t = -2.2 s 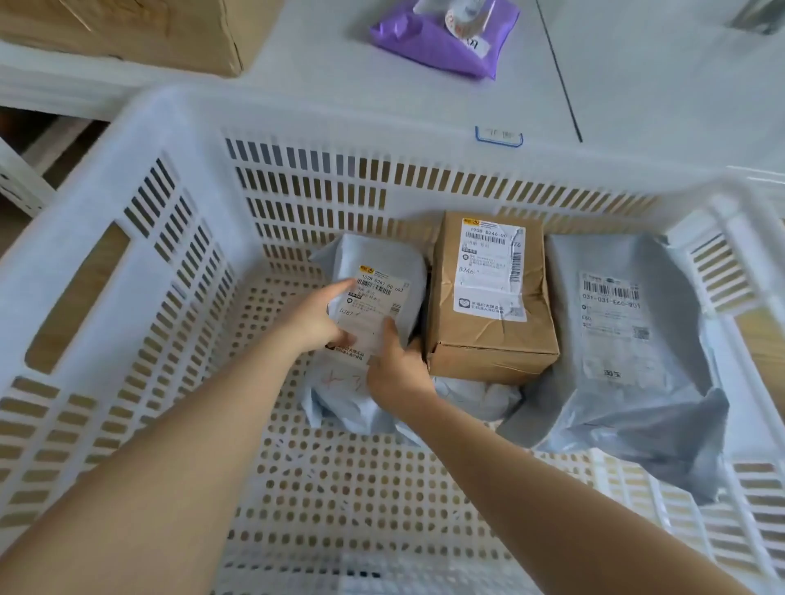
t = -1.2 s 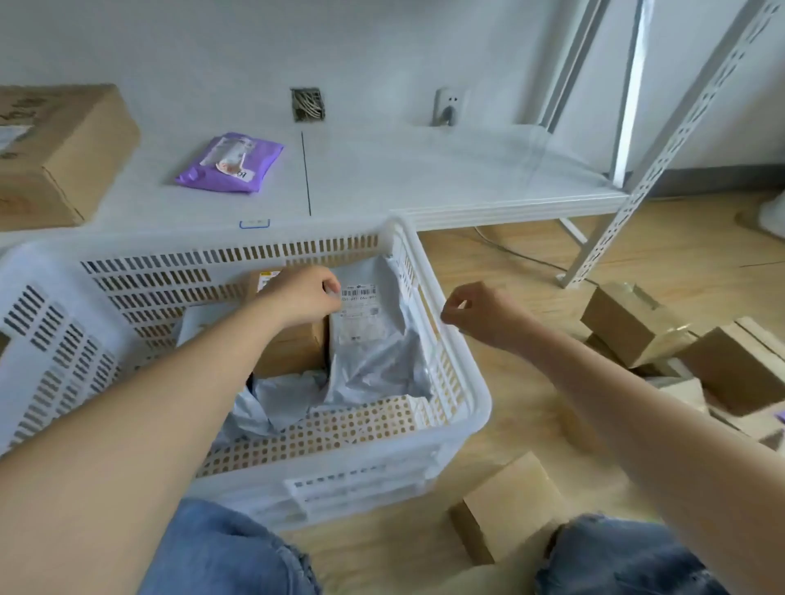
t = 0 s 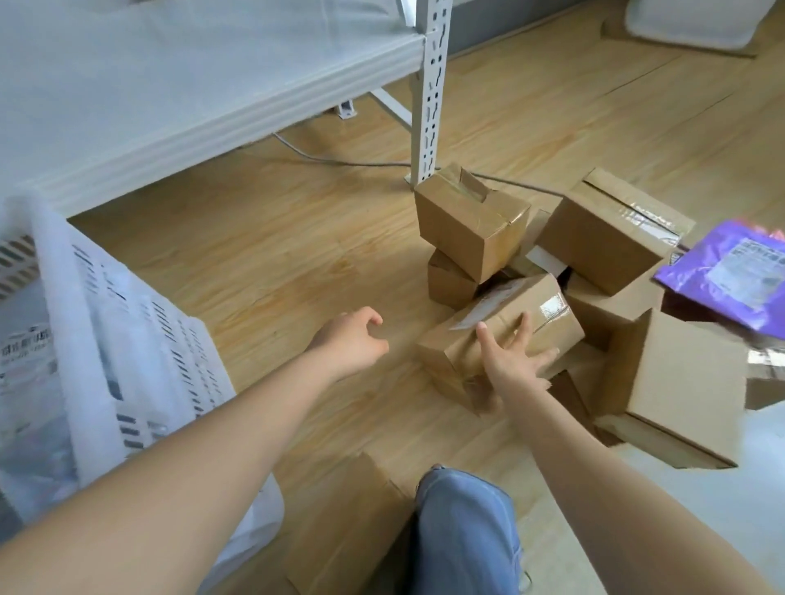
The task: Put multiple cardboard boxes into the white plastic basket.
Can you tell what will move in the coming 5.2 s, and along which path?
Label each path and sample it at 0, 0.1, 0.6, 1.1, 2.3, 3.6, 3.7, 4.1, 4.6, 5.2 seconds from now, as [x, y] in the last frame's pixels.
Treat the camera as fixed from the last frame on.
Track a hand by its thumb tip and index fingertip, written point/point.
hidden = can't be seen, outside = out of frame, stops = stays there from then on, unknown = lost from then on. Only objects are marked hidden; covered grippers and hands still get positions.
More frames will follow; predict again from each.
large cardboard box with yellow-marked label: [500, 331] [499, 330] [494, 346] [326, 291] outside outside stops
left hand: [384, 339]/[382, 319] [379, 350]/[375, 329] [354, 339]/[354, 315] [208, 254]/[211, 209] outside outside outside outside [278, 352]/[282, 293] [397, 539]/[363, 431]
right hand: [479, 319]/[528, 310] [469, 318]/[533, 314] [484, 328]/[556, 350] [375, 266]/[425, 235] outside outside outside [175, 388]/[208, 405] [544, 320]/[521, 320] [463, 449]/[442, 438]

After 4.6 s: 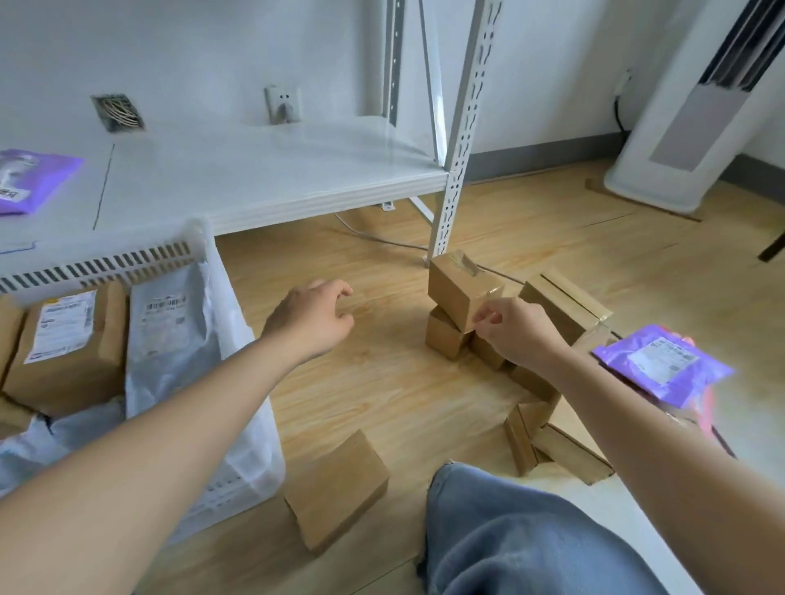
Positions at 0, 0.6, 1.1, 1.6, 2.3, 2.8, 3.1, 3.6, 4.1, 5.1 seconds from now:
narrow cardboard box with blue-marked label: [336, 491] [343, 487] [359, 450] [330, 315] outside [28, 330] [74, 355] [195, 407] [216, 436] [186, 424]
left hand: [346, 308]/[350, 284] [374, 487]/[363, 412] [372, 434]/[334, 373] [317, 280]/[260, 217] outside outside [71, 338]/[22, 295] [171, 408]/[168, 354] [181, 455]/[206, 423] [225, 304]/[230, 288]
right hand: [478, 318]/[469, 320] [431, 425]/[418, 420] [417, 393]/[405, 375] [340, 252]/[370, 227] [82, 254]/[136, 200] [50, 288]/[103, 227] [79, 298]/[74, 265] [200, 385]/[204, 346] [227, 421]/[236, 428] [363, 305]/[356, 292]

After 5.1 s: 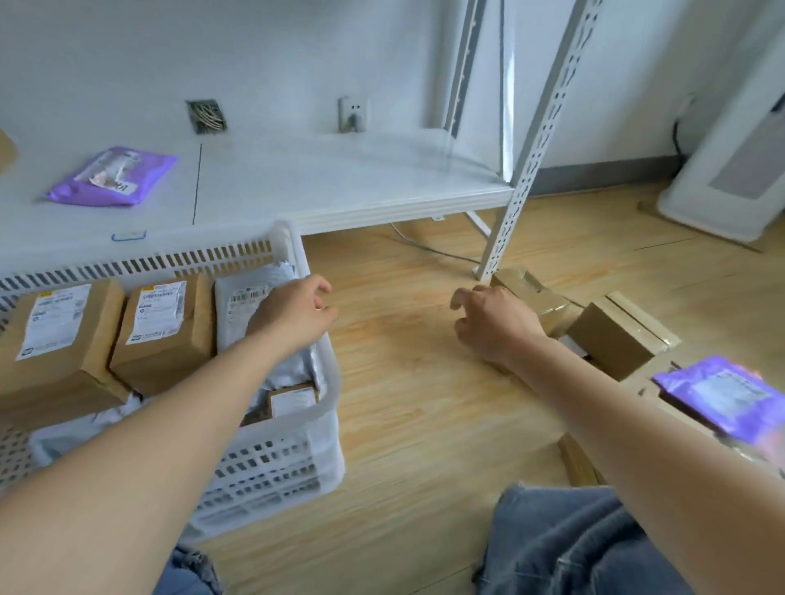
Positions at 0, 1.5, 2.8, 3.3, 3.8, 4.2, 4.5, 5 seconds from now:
cardboard box with red-marked label: hidden [647, 403] [200, 323] [181, 380] [211, 410] [222, 430] [213, 427] [213, 427]
left hand: [332, 303]/[334, 288] [497, 373]/[510, 361] [193, 307]/[136, 263] [183, 357]/[190, 326] [205, 400]/[214, 380] [203, 443]/[216, 401] [189, 433]/[216, 419] [236, 345]/[240, 353]
right hand: [462, 314]/[451, 301] [597, 386]/[615, 357] [282, 320]/[247, 269] [220, 345]/[229, 316] [232, 395]/[239, 371] [273, 413]/[256, 421] [268, 389]/[269, 398] [338, 323]/[334, 325]

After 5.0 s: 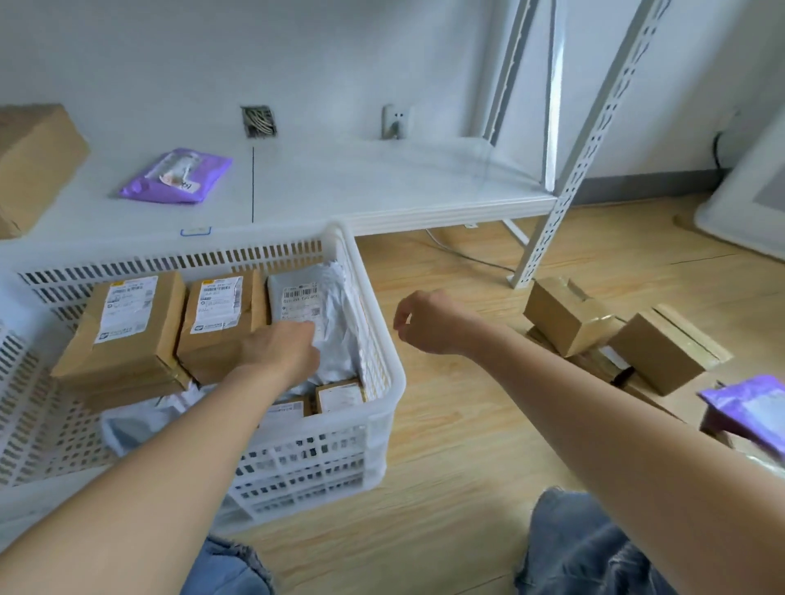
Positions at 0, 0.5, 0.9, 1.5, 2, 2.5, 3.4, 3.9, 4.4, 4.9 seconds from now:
worn taped cardboard box: [569, 315] [569, 315] [569, 315] [563, 310] [565, 314] [520, 308] [335, 341] [305, 328] [306, 272] [292, 310]
left hand: [305, 337]/[306, 345] [449, 291]/[445, 305] [509, 286]/[501, 302] [488, 318]/[497, 310] [484, 308]/[486, 295] [463, 254]/[450, 241] [292, 326]/[301, 301] [268, 319]/[258, 264] [280, 287]/[243, 278] [272, 293]/[229, 259]
right hand: [407, 319]/[400, 322] [605, 337]/[588, 343] [634, 325]/[621, 313] [569, 322]/[588, 289] [566, 329]/[598, 295] [546, 338]/[568, 264] [407, 330]/[362, 285] [344, 285]/[372, 242] [329, 285]/[355, 262] [314, 324]/[325, 240]

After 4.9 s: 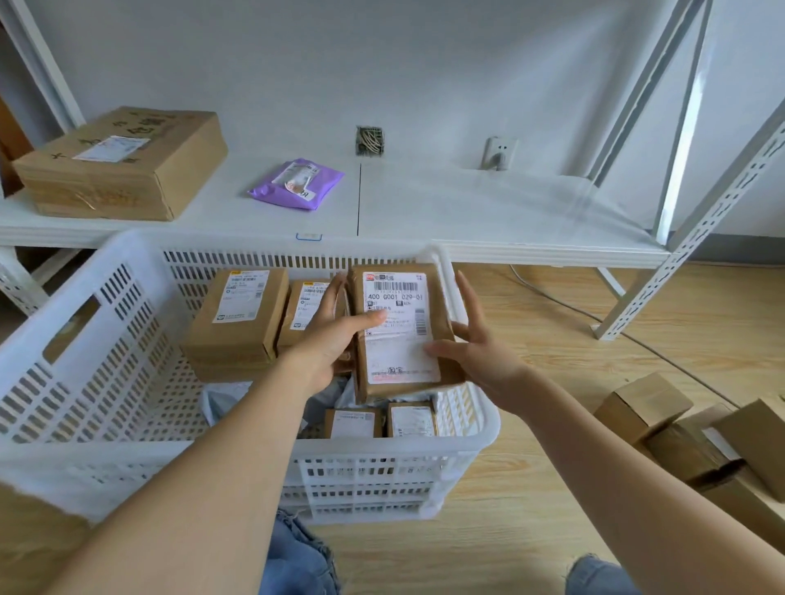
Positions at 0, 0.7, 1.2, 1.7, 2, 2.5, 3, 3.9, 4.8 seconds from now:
worn taped cardboard box: [400, 330] [336, 375] [355, 411] [416, 417] [416, 419] [418, 412] stops
small cardboard box with blue-marked label: [643, 409] [643, 409] [643, 409] [643, 409] [643, 409] [643, 409] [643, 409] [643, 409] [633, 376]
left hand: [388, 312]/[350, 272] [339, 357]/[339, 317] [347, 413]/[352, 376] [386, 429]/[403, 382] [382, 434]/[393, 386] [404, 372]/[408, 377] [566, 375]/[566, 363] [597, 369]/[588, 359] [592, 353]/[568, 352]
right hand: [423, 349]/[448, 270] [366, 363]/[363, 331] [377, 410]/[358, 389] [426, 403]/[418, 401] [435, 407]/[426, 407] [494, 376]/[487, 369] [758, 442]/[726, 427] [663, 413]/[654, 390] [644, 372]/[661, 373]

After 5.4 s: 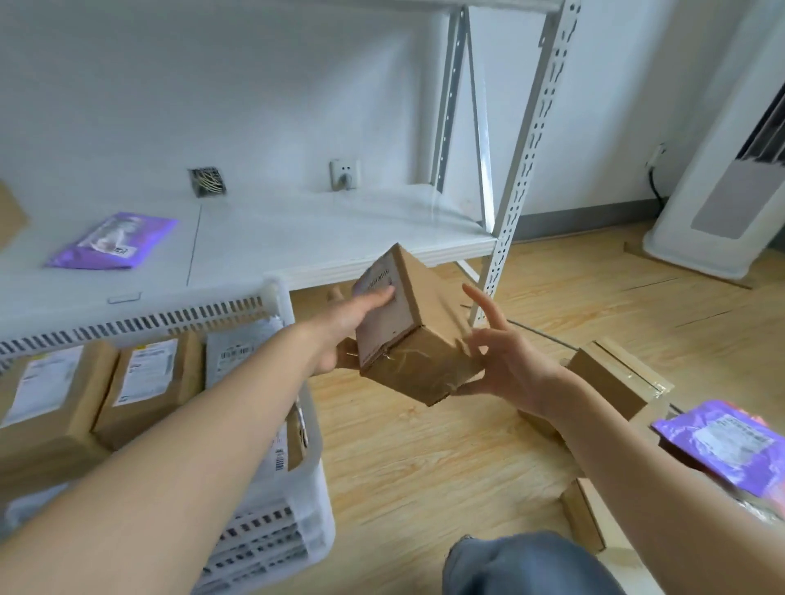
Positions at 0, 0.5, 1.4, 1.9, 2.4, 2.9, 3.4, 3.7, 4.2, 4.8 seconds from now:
small cardboard box with blue-marked label: [415, 325] [244, 326] [182, 456] [199, 485] [195, 469] stops
flat plain cardboard box: [595, 518] [595, 518] [595, 518] [595, 518] [595, 518] [595, 518] [595, 518] [595, 518] [627, 518] [499, 408]
left hand: [395, 292]/[353, 287] [239, 291]/[204, 232] [167, 453]/[174, 410] [173, 510]/[191, 438] [186, 425]/[193, 405] [324, 382]/[326, 375] [451, 403]/[451, 388] [485, 438]/[482, 423] [468, 469]/[465, 451] [448, 407]/[427, 395]
right hand: [452, 334]/[452, 284] [256, 319]/[295, 281] [197, 450]/[197, 413] [231, 468]/[224, 476] [261, 398]/[261, 400] [444, 386]/[442, 387] [600, 444]/[585, 436] [595, 507]/[571, 457] [604, 550]/[559, 473] [504, 449]/[531, 362]

